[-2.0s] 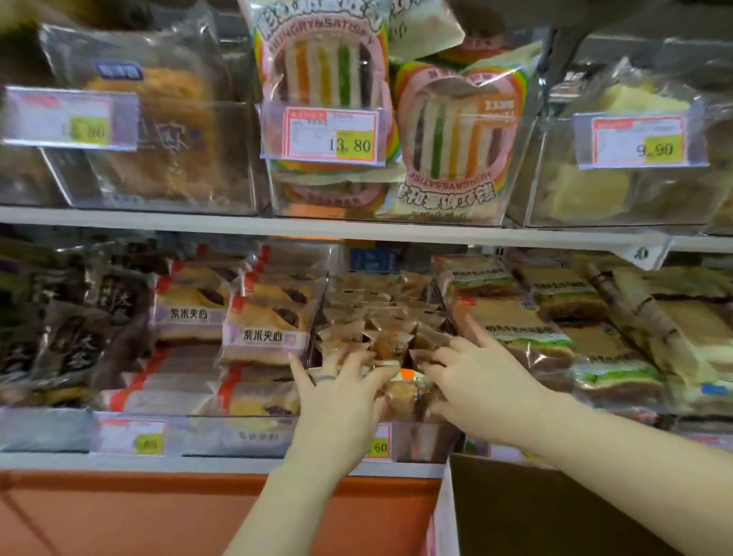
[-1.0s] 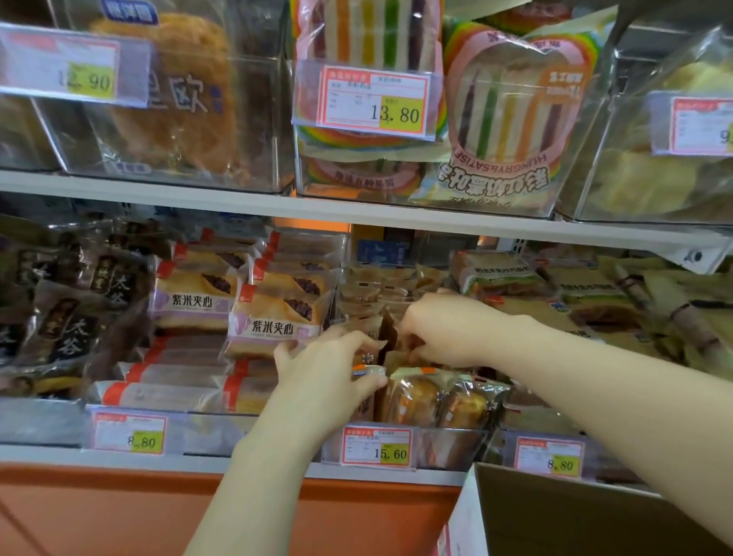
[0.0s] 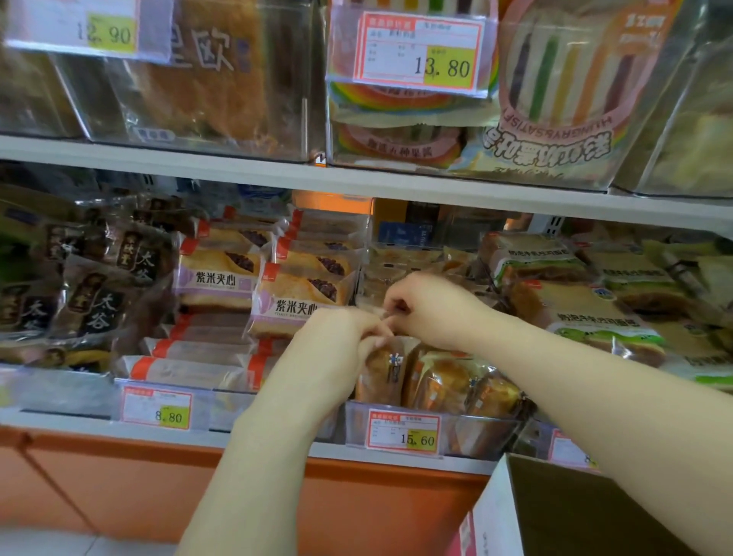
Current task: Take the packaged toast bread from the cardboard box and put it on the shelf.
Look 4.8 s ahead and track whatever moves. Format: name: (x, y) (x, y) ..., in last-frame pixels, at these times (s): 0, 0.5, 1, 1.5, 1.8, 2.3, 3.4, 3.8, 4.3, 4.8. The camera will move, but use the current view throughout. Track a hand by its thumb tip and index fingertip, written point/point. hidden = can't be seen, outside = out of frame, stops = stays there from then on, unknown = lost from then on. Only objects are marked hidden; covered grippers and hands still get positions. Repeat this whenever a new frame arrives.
left hand: (381, 333)/(393, 330) (421, 308)/(420, 292) (463, 359)/(445, 343) (489, 357)/(443, 314) (495, 367)/(446, 321) (424, 319)/(434, 317) (439, 315)/(425, 306) (451, 267)/(453, 269) (460, 277)/(463, 276) (459, 268)/(462, 264)
right hand: (378, 321)/(381, 323) (461, 319)/(451, 316) (441, 325)/(414, 339) (523, 341)/(497, 305) (533, 377)/(529, 296) (498, 319)/(496, 314) (494, 311)/(477, 287) (540, 293)/(527, 263) stops

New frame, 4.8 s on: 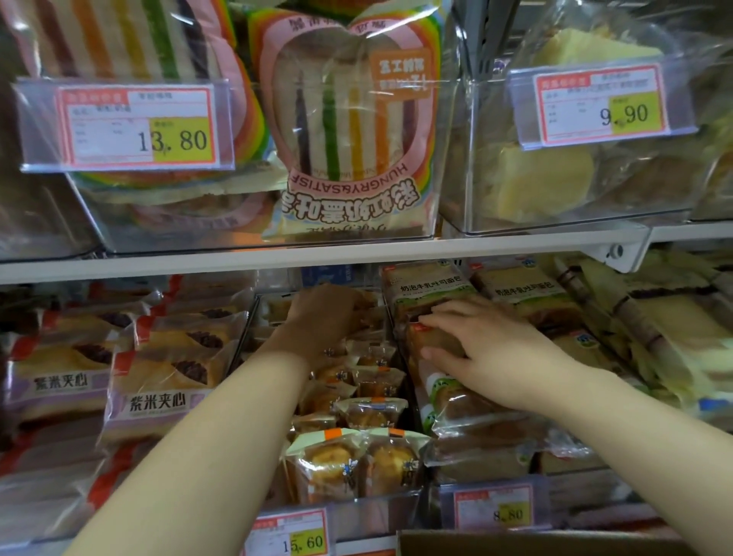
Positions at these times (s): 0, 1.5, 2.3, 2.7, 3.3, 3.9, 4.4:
left hand: (358, 311)/(364, 303) (273, 349)/(282, 330) (289, 330)/(297, 322) (298, 328)/(324, 313) (291, 330)/(307, 330) (287, 339)/(301, 335) (290, 337)/(309, 326)
right hand: (417, 344)/(412, 307) (342, 370)/(323, 365) (339, 308)/(336, 314) (319, 312)/(316, 319) (342, 313)/(334, 327) (326, 365)/(330, 360) (320, 351)/(310, 346)

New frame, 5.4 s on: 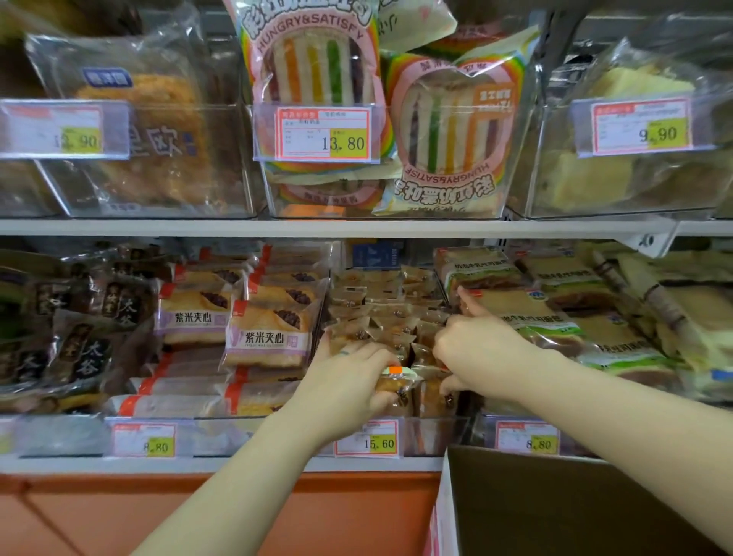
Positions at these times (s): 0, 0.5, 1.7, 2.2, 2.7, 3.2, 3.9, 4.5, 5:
toast pack with green and white label: (521, 321) (521, 321) (521, 321) (521, 321) (521, 321) (521, 321) (521, 321) (515, 317) (557, 324)
left hand: (398, 389)/(399, 353) (249, 360)/(247, 334) (220, 324)/(216, 286) (233, 284)/(233, 265) (237, 285)/(238, 259) (262, 333)/(252, 293) (602, 377)/(597, 316) (572, 373)/(555, 323) (586, 371)/(595, 332)
right hand: (434, 387)/(451, 360) (296, 370)/(289, 348) (241, 351)/(250, 291) (239, 352)/(250, 284) (239, 335)/(258, 268) (292, 336)/(269, 288) (672, 406)/(650, 353) (610, 388)/(594, 341) (622, 364)/(607, 316)

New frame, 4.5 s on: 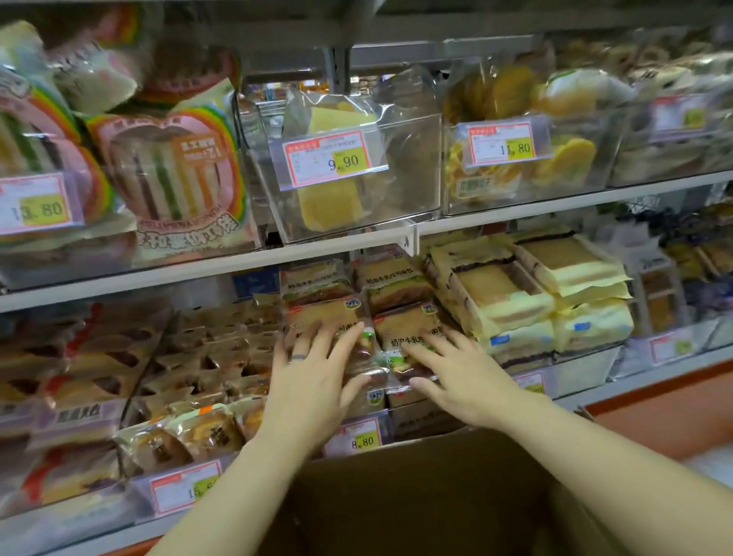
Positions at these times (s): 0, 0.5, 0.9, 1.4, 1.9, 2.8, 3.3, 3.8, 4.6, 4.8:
toast pack with green and white label: (329, 328) (362, 326) (375, 329) (382, 339) (385, 338) (374, 334) stops
left hand: (367, 371)/(356, 327) (378, 365)/(384, 328) (385, 344)/(379, 315) (354, 296)/(334, 273) (356, 305)/(341, 283) (351, 335)/(345, 304) (427, 353)/(422, 319) (525, 323)/(526, 275) (521, 325)/(510, 282) (522, 324)/(510, 282)
right hand: (409, 374)/(400, 333) (401, 353)/(390, 313) (385, 350)/(380, 314) (371, 306)/(370, 287) (372, 304)/(366, 281) (379, 369)/(375, 327) (453, 360)/(448, 304) (552, 296)/(560, 259) (593, 267)/(593, 258) (585, 263)/(592, 272)

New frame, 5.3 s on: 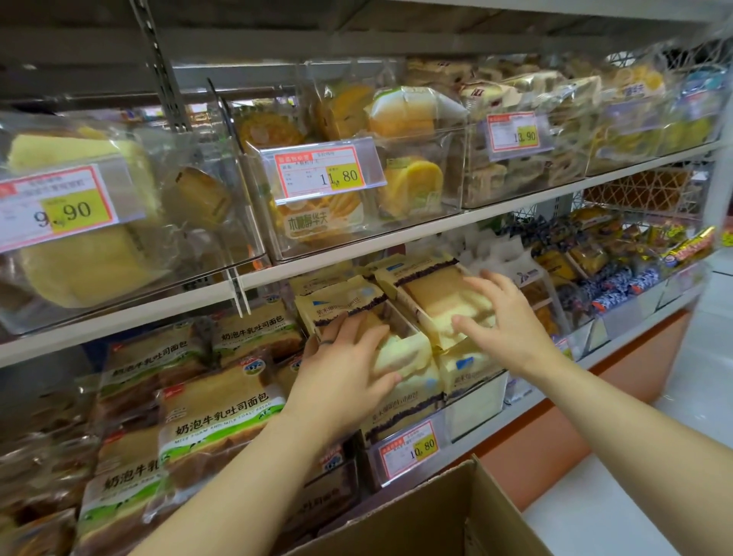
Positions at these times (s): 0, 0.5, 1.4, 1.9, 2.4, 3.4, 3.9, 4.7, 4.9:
pale yellow toast pack with purple stripe: (444, 298) (441, 298) (455, 302) (465, 295) (478, 287) (398, 291) (373, 297) (380, 292) (421, 291)
pale yellow toast pack with purple stripe: hidden hidden hidden hidden hidden (454, 300) (455, 285) (430, 267) (479, 251)
left hand: (402, 367)/(389, 319) (422, 356)/(406, 314) (453, 375)/(429, 326) (467, 317)/(444, 298) (477, 316)/(468, 280) (378, 319)/(346, 293) (352, 318)/(323, 296) (358, 313)/(332, 286) (396, 315)/(369, 281)
right hand: (450, 313)/(457, 277) (460, 297)/(478, 268) (482, 331)/(468, 296) (497, 294)/(486, 278) (494, 288)/(485, 278) (479, 303)/(485, 290) (485, 266)/(486, 271) (444, 264)/(441, 246) (471, 257)/(460, 225)

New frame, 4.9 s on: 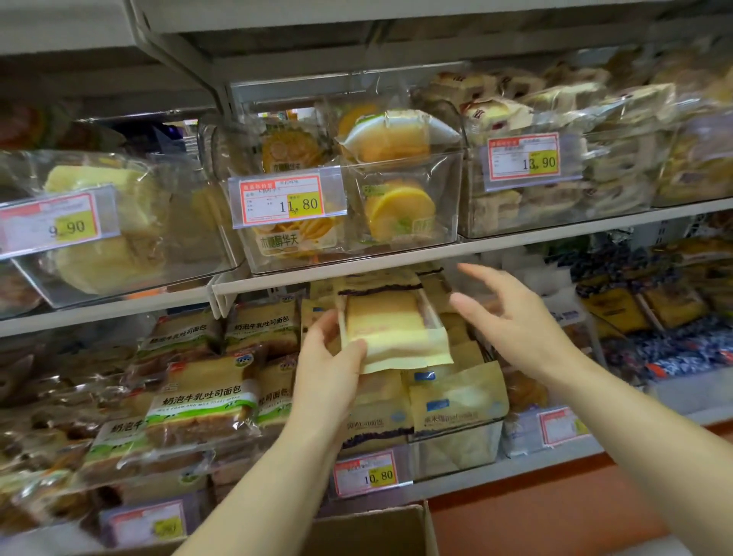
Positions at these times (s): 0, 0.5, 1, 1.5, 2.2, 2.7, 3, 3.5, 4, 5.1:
pale yellow toast pack with purple stripe: (389, 321) (459, 356) (448, 376) (445, 370) (447, 359) (456, 364) (456, 364) (456, 364) (454, 366) (451, 367)
pale yellow toast pack with purple stripe: (435, 289) (435, 289) (435, 289) (435, 289) (435, 289) (414, 293) stops
left hand: (361, 341)/(342, 302) (449, 374)/(427, 328) (380, 386)/(360, 342) (377, 393)/(367, 349) (371, 387)/(368, 350) (430, 379)/(418, 331) (455, 401)/(446, 349) (447, 387)/(442, 343) (417, 381)/(384, 329) (420, 407)/(407, 355)
right hand: (452, 294)/(453, 256) (476, 404)/(463, 347) (469, 424)/(436, 359) (460, 410)/(436, 351) (448, 393)/(435, 338) (422, 309)/(419, 278) (414, 316)/(413, 290) (419, 302)/(409, 291) (412, 345)/(408, 312) (483, 406)/(462, 356)

